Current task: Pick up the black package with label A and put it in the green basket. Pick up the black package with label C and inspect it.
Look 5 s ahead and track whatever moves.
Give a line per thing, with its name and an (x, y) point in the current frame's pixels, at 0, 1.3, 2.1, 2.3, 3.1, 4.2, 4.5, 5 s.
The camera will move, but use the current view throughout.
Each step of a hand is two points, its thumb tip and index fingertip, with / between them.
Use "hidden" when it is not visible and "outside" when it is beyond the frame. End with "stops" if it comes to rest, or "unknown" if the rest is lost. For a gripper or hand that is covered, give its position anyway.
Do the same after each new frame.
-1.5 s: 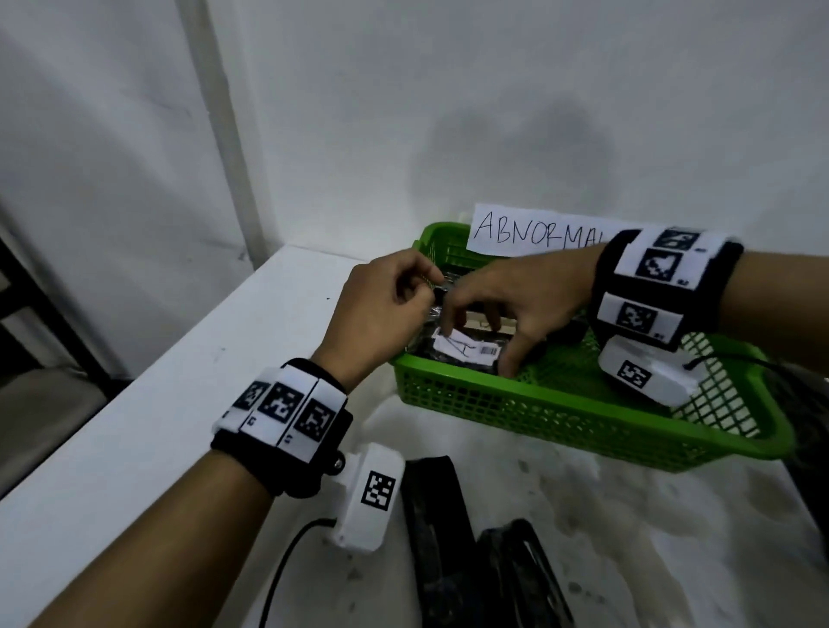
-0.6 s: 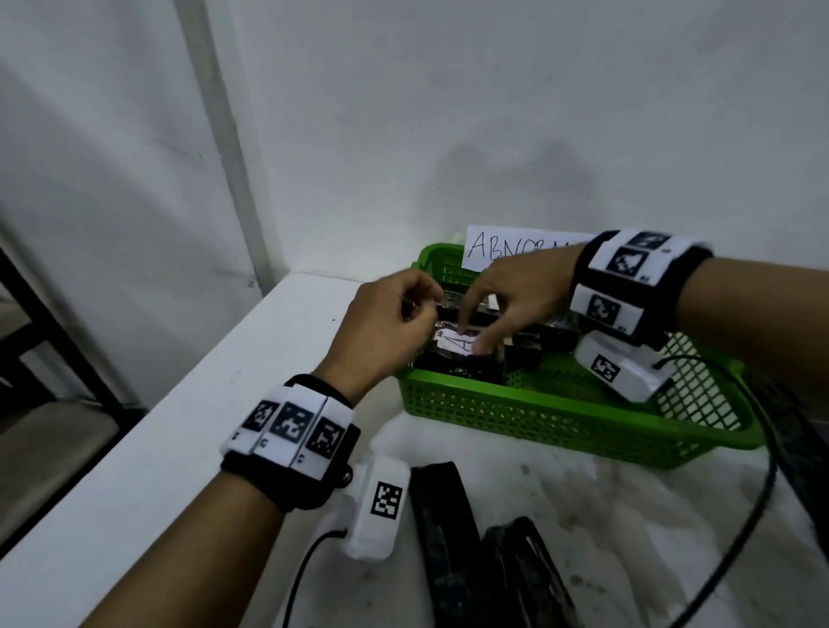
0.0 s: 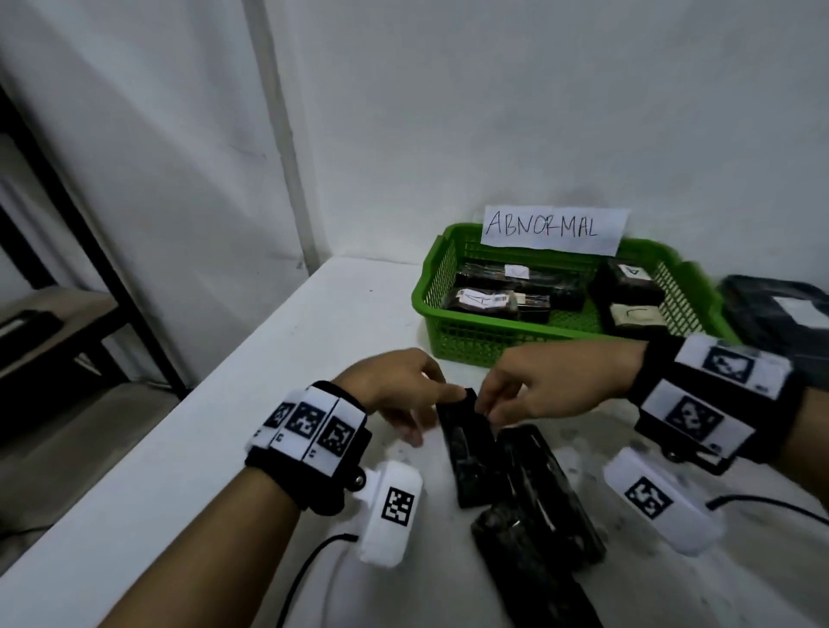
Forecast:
flat black package with white label: (470, 448) (620, 228) (630, 232) (622, 237) (642, 226) (651, 239) (634, 256) (632, 242)
left hand: (463, 391)/(445, 398) (588, 228)/(577, 197) (601, 211)/(605, 211) (621, 225)/(613, 228) (616, 219)/(615, 208) (610, 264)/(624, 205) (627, 262)/(610, 259) (621, 223)/(620, 244)
right hand: (486, 416)/(475, 418) (621, 249)/(643, 200) (666, 218)/(666, 210) (642, 249)/(669, 235) (650, 240)/(683, 212) (658, 226)/(699, 179) (645, 230)/(720, 177) (635, 281)/(671, 185)

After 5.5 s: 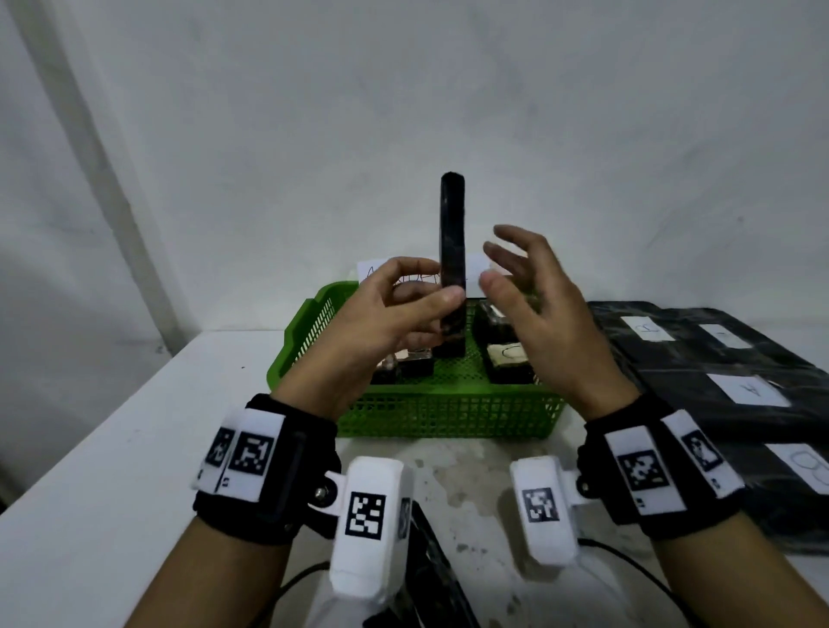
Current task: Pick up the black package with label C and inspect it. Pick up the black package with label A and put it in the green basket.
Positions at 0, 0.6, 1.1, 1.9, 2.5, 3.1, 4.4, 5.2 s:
flat black package with white label: (452, 263) (477, 275) (488, 287) (484, 272) (508, 266) outside hidden hidden
slim black package with blue A label: (437, 570) (437, 570) (437, 570) (437, 570) (437, 570) hidden (421, 608) (445, 277)
left hand: (458, 292)/(448, 273) (474, 334)/(461, 275) (449, 283)/(449, 241) (476, 338)/(462, 281) (473, 304)/(498, 277) outside/(788, 407) (387, 549)/(384, 506) (407, 280)/(395, 237)
right hand: (482, 278)/(488, 230) (509, 248)/(478, 238) (495, 281)/(485, 240) (505, 247)/(497, 226) (574, 196)/(557, 196) outside outside/(431, 553) (456, 275)/(461, 249)

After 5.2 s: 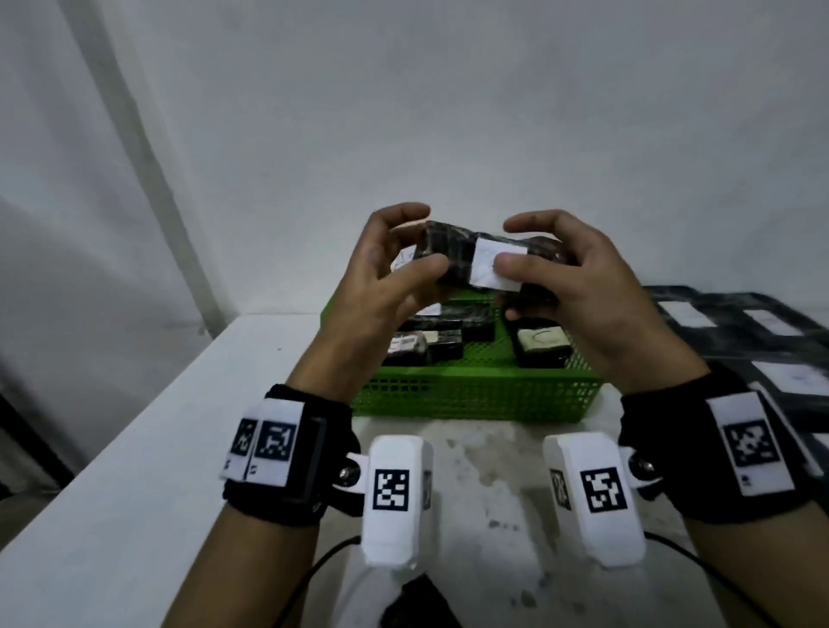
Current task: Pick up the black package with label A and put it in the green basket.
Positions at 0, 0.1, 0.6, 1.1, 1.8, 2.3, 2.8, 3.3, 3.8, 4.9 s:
slim black package with blue A label: (490, 260) (495, 258) (499, 250) (508, 253) (512, 255) (508, 263) (509, 273) (521, 265) (496, 256) (529, 264)
left hand: (447, 263)/(435, 221) (454, 258)/(449, 235) (462, 269)/(448, 242) (479, 252)/(464, 224) (475, 250)/(475, 236) (476, 256)/(471, 232) (475, 272)/(474, 244) (468, 230)/(505, 229) (475, 260)/(483, 269) (509, 310)/(509, 256)
right hand: (495, 259)/(500, 232) (502, 266)/(510, 229) (514, 243)/(513, 239) (516, 265)/(526, 230) (525, 277)/(538, 239) (516, 267)/(539, 246) (520, 260)/(562, 229) (509, 276)/(514, 219) (492, 306)/(525, 211) (560, 216)/(490, 269)

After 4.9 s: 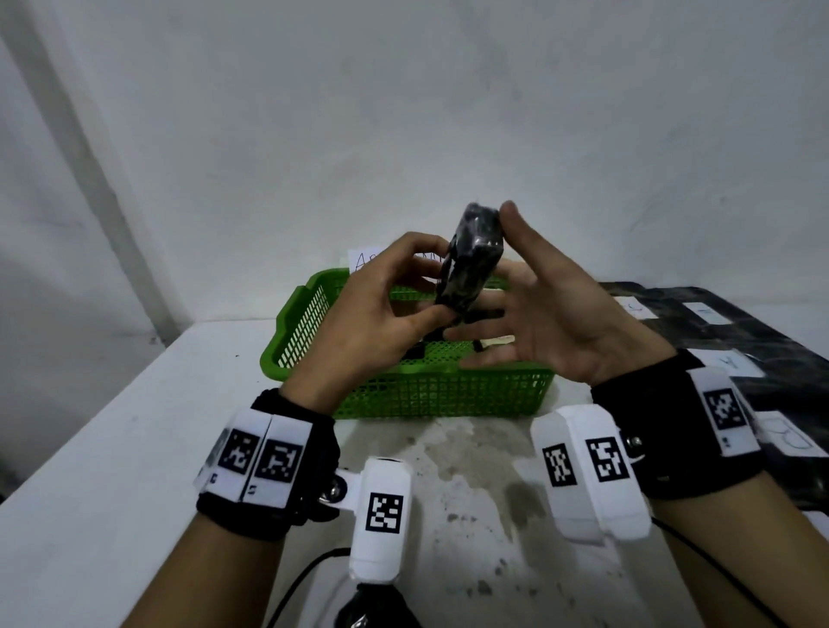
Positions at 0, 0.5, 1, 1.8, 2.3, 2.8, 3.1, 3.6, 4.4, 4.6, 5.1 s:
slim black package with blue A label: (469, 259) (470, 246) (437, 259) (450, 274) (413, 267) (375, 325) (360, 365) hidden hidden hidden hidden
thick black package with cream A label: (377, 609) (377, 609) (377, 609) (377, 609) (377, 609) hidden hidden hidden (404, 550) (428, 408) (467, 271)
left hand: (457, 306)/(454, 253) (424, 264)/(440, 225) (424, 274)/(430, 255) (424, 325)/(434, 267) (412, 319)/(406, 256) (296, 287)/(296, 265) (305, 305)/(315, 298) (313, 295)/(323, 295) (379, 442)/(376, 451) (381, 375)/(390, 395) (433, 281)/(430, 248)
right hand: (497, 213)/(439, 267) (482, 232)/(470, 230) (437, 307)/(465, 225) (489, 226)/(466, 241) (433, 281)/(421, 252) (400, 341)/(374, 320) (374, 370)/(368, 360) (359, 337)/(338, 343) (408, 577)/(434, 538) (422, 435)/(423, 386) (464, 291)/(477, 253)

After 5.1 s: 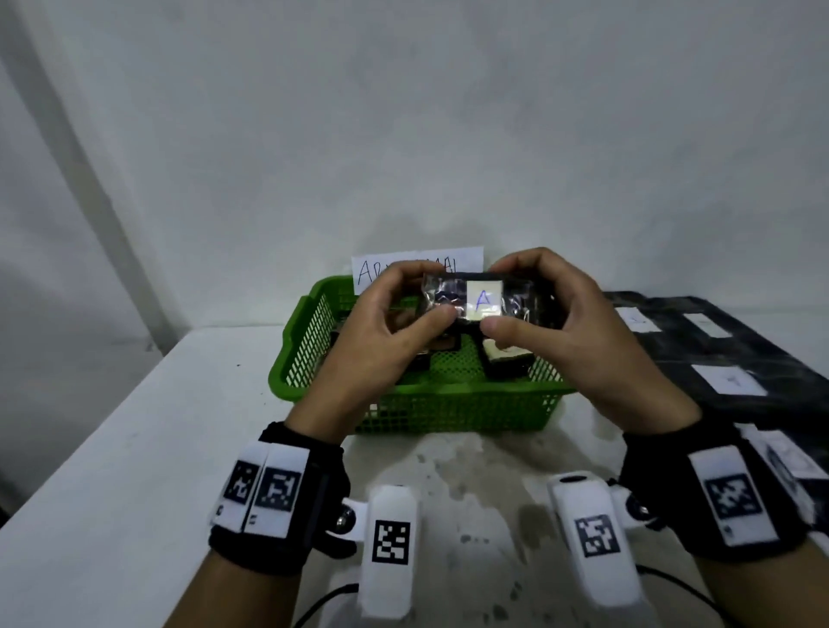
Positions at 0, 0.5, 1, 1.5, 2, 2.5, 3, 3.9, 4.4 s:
thick black package with cream A label: (484, 299) (506, 300) (500, 309) (499, 307) (503, 312) (498, 311) (508, 307) (505, 296) (546, 289)
left hand: (450, 309)/(445, 273) (482, 302)/(471, 278) (463, 295)/(466, 296) (478, 318)/(471, 276) (486, 321)/(484, 278) (480, 300)/(487, 295) (480, 284)/(479, 293) (492, 311)/(496, 283) (493, 283)/(516, 306)
right hand: (482, 320)/(494, 281) (505, 299)/(523, 293) (508, 293)/(517, 278) (509, 312)/(525, 291) (504, 316)/(525, 280) (505, 303)/(510, 289) (514, 307)/(533, 276) (517, 305)/(521, 253) (538, 316)/(533, 265)

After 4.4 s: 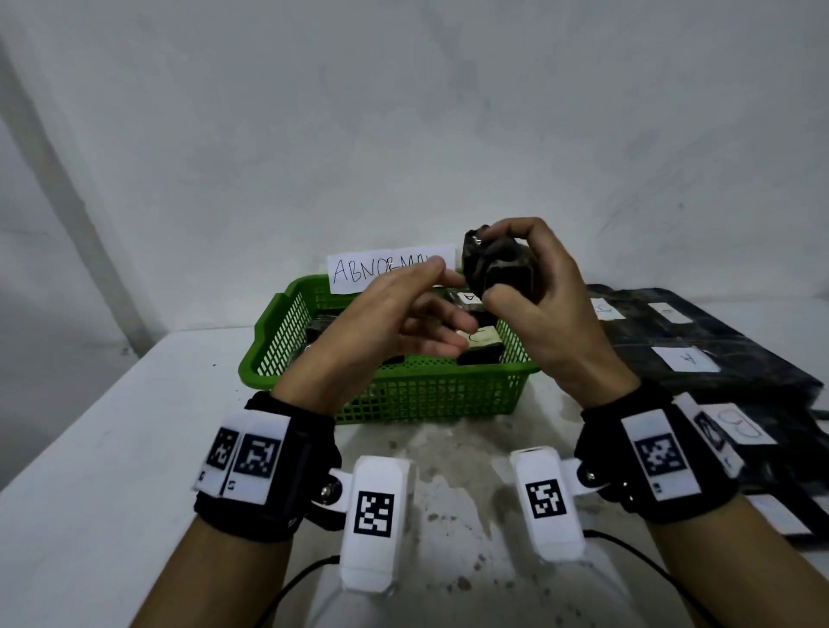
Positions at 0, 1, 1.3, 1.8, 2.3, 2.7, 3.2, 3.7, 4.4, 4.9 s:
thick black package with cream A label: (497, 264) (487, 268) (492, 260) (456, 291) (457, 290) (461, 293) (431, 294) (393, 354) (404, 355) (404, 355)
left hand: (444, 256)/(470, 282) (460, 316)/(462, 265) (452, 281)/(445, 241) (420, 271)/(417, 251) (430, 269)/(443, 257) (454, 301)/(451, 271) (365, 281)/(371, 270) (354, 338)/(360, 342) (354, 342)/(366, 356) (352, 328)/(356, 350)
right hand: (488, 287)/(484, 241) (505, 266)/(466, 247) (496, 263)/(472, 244) (467, 289)/(453, 243) (466, 314)/(464, 250) (463, 310)/(475, 251) (435, 319)/(446, 274) (415, 368)/(420, 348) (411, 289)/(424, 291) (433, 384)/(434, 366)

